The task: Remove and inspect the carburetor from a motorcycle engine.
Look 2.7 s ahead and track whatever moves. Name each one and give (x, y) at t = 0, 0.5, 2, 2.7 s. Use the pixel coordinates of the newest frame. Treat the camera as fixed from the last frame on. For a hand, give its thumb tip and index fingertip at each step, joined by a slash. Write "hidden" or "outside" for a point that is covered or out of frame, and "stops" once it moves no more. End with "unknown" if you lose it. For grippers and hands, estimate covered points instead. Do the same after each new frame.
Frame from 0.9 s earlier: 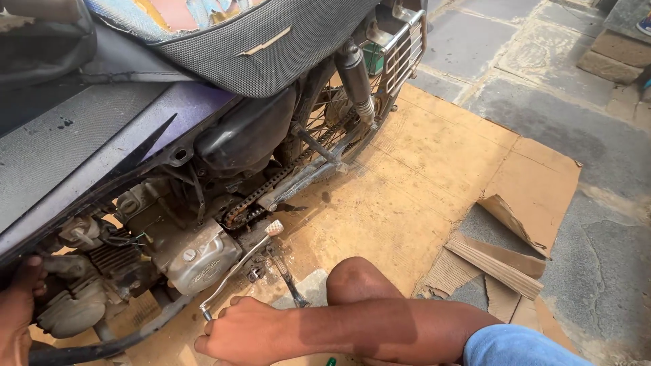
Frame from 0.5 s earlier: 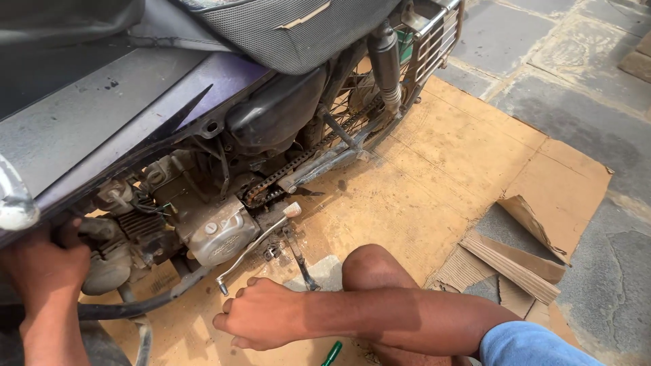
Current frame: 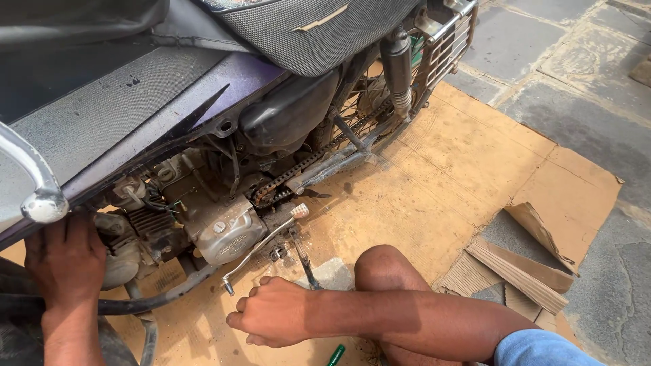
left hand: (84, 227)/(81, 225) (76, 230)/(62, 229) (83, 222)/(70, 216) (78, 222)/(67, 212)
right hand: (257, 344)/(248, 321) (262, 333)/(253, 310) (267, 324)/(249, 302) (268, 320)/(250, 297)

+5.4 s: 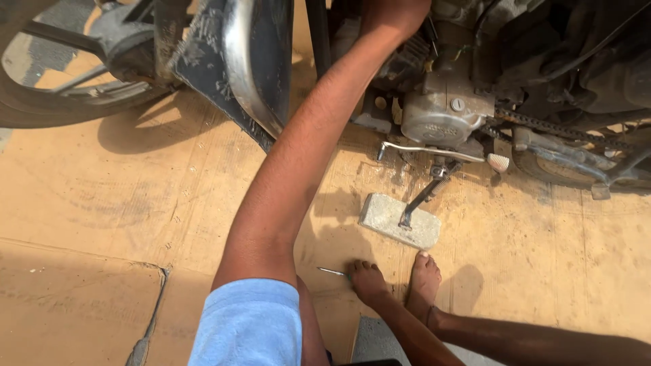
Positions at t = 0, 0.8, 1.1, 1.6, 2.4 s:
green-handled screwdriver: (346, 276) (348, 308) stops
left hand: outside/(415, 4) outside/(416, 1) outside outside outside
right hand: (356, 288)/(353, 267) (411, 40)/outside (431, 22)/outside outside outside

